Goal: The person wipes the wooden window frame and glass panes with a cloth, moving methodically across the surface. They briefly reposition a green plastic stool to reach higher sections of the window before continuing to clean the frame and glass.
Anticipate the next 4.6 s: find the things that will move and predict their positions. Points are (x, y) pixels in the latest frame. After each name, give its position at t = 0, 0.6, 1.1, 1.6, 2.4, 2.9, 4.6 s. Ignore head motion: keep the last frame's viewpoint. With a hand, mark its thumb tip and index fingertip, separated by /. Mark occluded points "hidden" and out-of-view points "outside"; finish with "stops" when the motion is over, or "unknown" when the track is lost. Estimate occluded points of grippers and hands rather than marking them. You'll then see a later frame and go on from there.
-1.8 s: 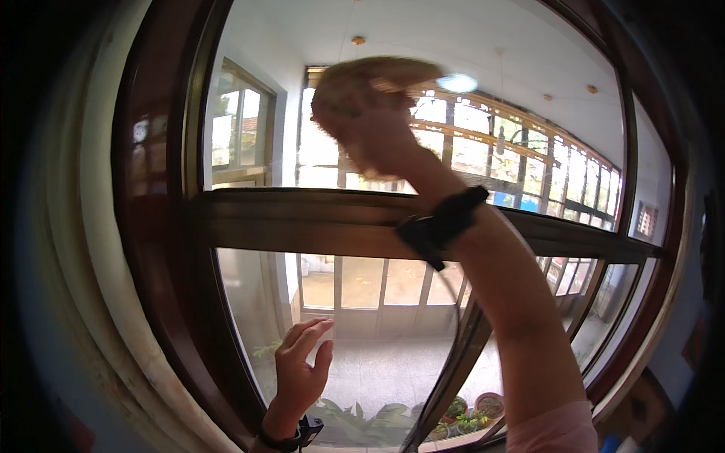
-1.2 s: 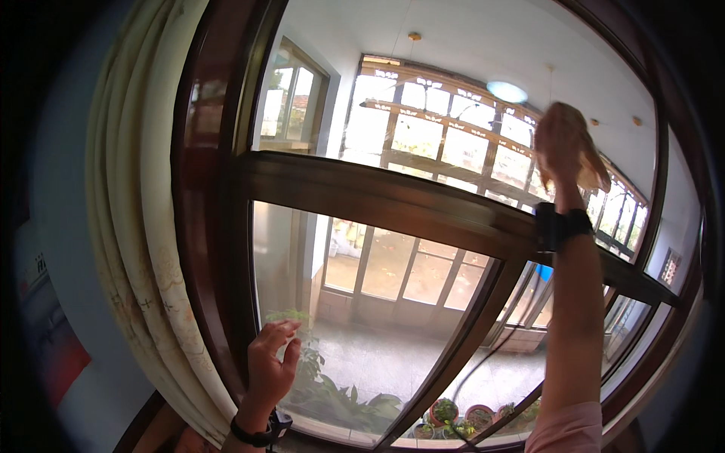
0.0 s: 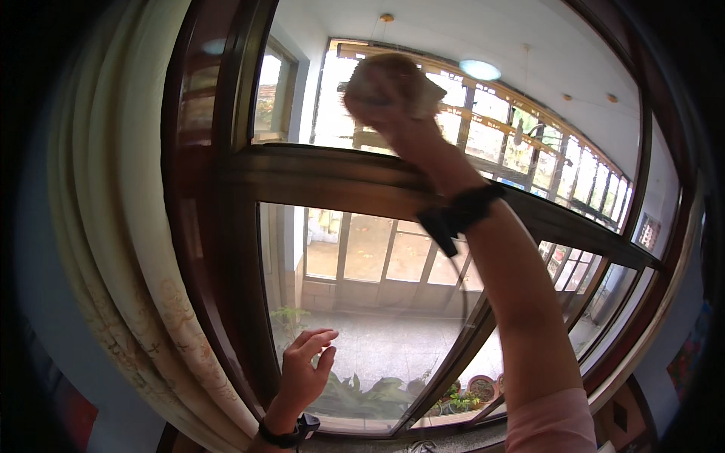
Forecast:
tan fluffy cloth: (393, 88) (517, 139) (624, 328) outside outside outside (598, 93)
light grey rag: (421, 446) (421, 446) (421, 446) (421, 446) (425, 450) (495, 419) (467, 198)
left hand: (333, 348)/(335, 334) (327, 356)/(330, 343) (361, 405)/(366, 398) outside (423, 448)/(426, 446) (491, 408)/(493, 400) (466, 205)/(468, 173)
right hand: (376, 118)/(358, 96) (502, 156)/(501, 124) (632, 325)/(634, 309) outside outside outside (580, 82)/(581, 77)

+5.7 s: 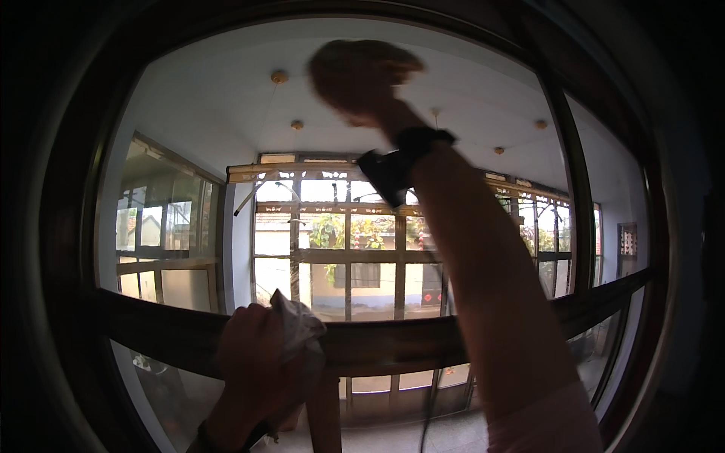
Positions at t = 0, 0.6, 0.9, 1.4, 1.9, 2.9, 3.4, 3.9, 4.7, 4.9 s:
tan fluffy cloth: (362, 68) (440, 141) (541, 170) (388, 84) (167, 112) (156, 103) (143, 174) (146, 222) (247, 155) (153, 236)
light grey rag: (297, 334) (313, 354) (276, 349) (157, 334) (169, 340) (175, 322) (145, 358) (125, 329) (136, 326) (136, 326)
left hand: (294, 341)/(290, 322) (311, 354)/(301, 331) (268, 328)/(266, 293) (151, 322)/(148, 301) (170, 341)/(158, 314) (174, 346)/(169, 327) (147, 372)/(135, 350) (126, 349)/(112, 316) (127, 305)/(113, 276) (122, 309)/(112, 279)
right hand: (333, 92)/(327, 71) (414, 174)/(402, 138) (520, 168)/(518, 140) (346, 93)/(355, 74) (151, 141)/(151, 125) (138, 121)/(135, 110) (144, 219)/(125, 197) (159, 261)/(133, 248) (231, 206)/(208, 161) (162, 290)/(129, 262)

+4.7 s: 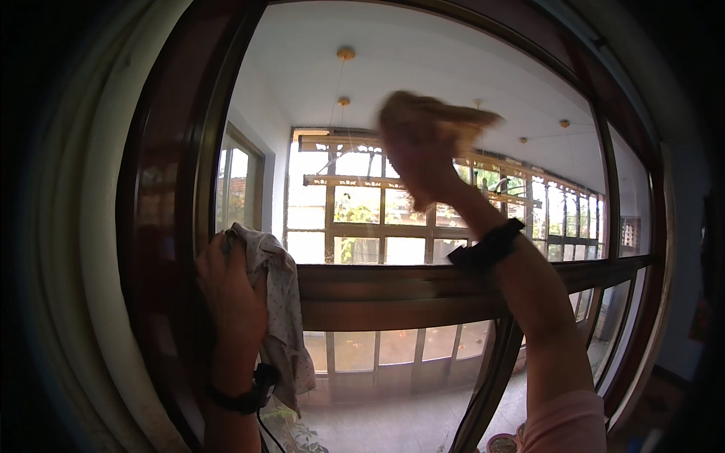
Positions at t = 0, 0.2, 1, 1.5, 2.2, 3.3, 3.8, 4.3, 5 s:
tan fluffy cloth: (431, 125) (322, 187) (572, 166) (548, 102) (361, 24) (393, 109) (563, 142) (577, 182) (576, 191)
light grey rag: (275, 300) (274, 301) (241, 247) (275, 278) (343, 248) (399, 259) (294, 173) (441, 105) (263, 71)
left hand: (255, 276)/(236, 239) (245, 282)/(234, 242) (225, 206)/(222, 171) (276, 273)/(275, 224) (344, 238)/(333, 186) (405, 226)/(391, 186) (307, 133)/(288, 100) (455, 110)/(442, 88) (286, 37)/(277, 33)
right hand: (391, 167)/(387, 120) (320, 251)/(282, 217) (554, 158)/(558, 147) (534, 89)/(532, 86) (330, 52)/(340, 30) (388, 158)/(358, 137) (554, 148)/(553, 131) (572, 181)/(572, 160) (577, 203)/(574, 173)

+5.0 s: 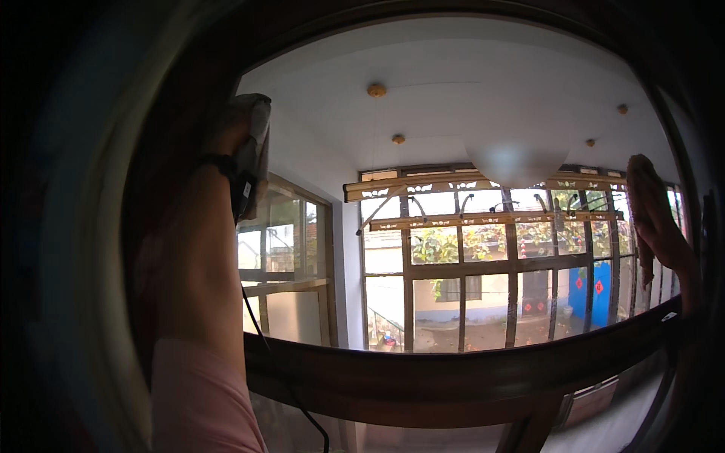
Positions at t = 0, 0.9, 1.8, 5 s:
tan fluffy cloth: (643, 204) (633, 222) (628, 234) hidden
light grey rag: (254, 142) (311, 142) (357, 215) (222, 344)
left hand: (261, 104)/(257, 101) (322, 111)/(307, 85) (390, 202)/(388, 147) (224, 319)/(212, 304)
right hand: (647, 221)/(636, 177) (633, 237)/(618, 197) (629, 239)/(614, 204) unknown

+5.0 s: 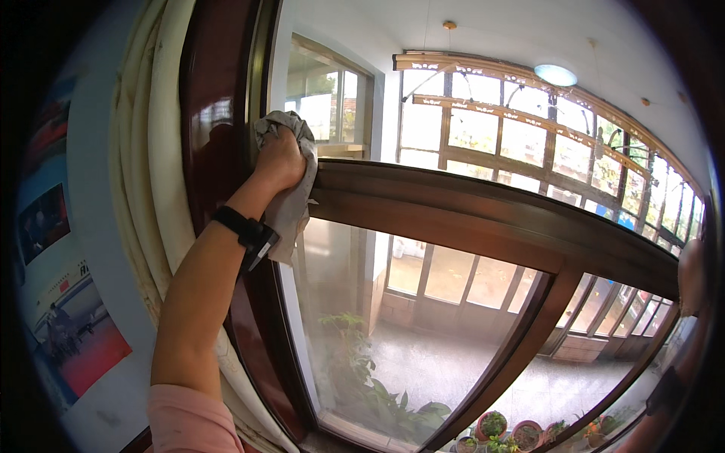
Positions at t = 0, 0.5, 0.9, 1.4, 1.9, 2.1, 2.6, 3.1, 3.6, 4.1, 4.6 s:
tan fluffy cloth: hidden hidden hidden (697, 313) (679, 318) (679, 326) (681, 338) (677, 365) (657, 366) (655, 389) (650, 395)
light grey rag: (289, 176) (487, 182) (561, 214) (465, 119) (537, 134) (426, 84) (634, 181) (525, 156) (612, 203) (599, 200) (669, 237)
left hand: (297, 148)/(282, 137) (526, 189)/(494, 140) (566, 240)/(578, 188) (475, 146)/(466, 88) (555, 149)/(545, 88) (457, 75)/(420, 38) (632, 205)/(651, 177) (524, 188)/(553, 150) (601, 216)/(624, 219) (584, 208)/(598, 214) (671, 236)/(679, 241)

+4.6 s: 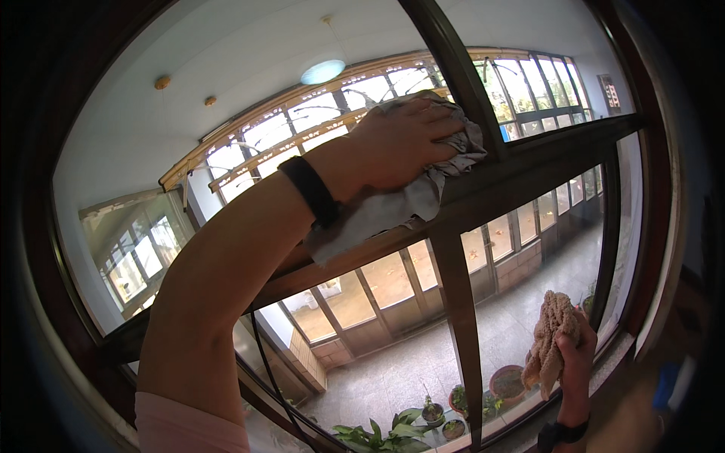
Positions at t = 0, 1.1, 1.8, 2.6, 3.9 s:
tan fluffy cloth: (553, 340) (554, 343) (545, 344) (547, 348) (540, 348)
light grey rag: (419, 164) (376, 95) (401, 156) (252, 119) (448, 146)
left hand: (421, 162)/(444, 153) (385, 93)/(403, 53) (398, 157)/(434, 135) (254, 120)/(266, 88) (446, 143)/(478, 135)
right hand: (560, 336)/(562, 309) (559, 340)/(561, 315) (551, 343)/(552, 319) (552, 346)/(556, 324) (546, 346)/(542, 325)

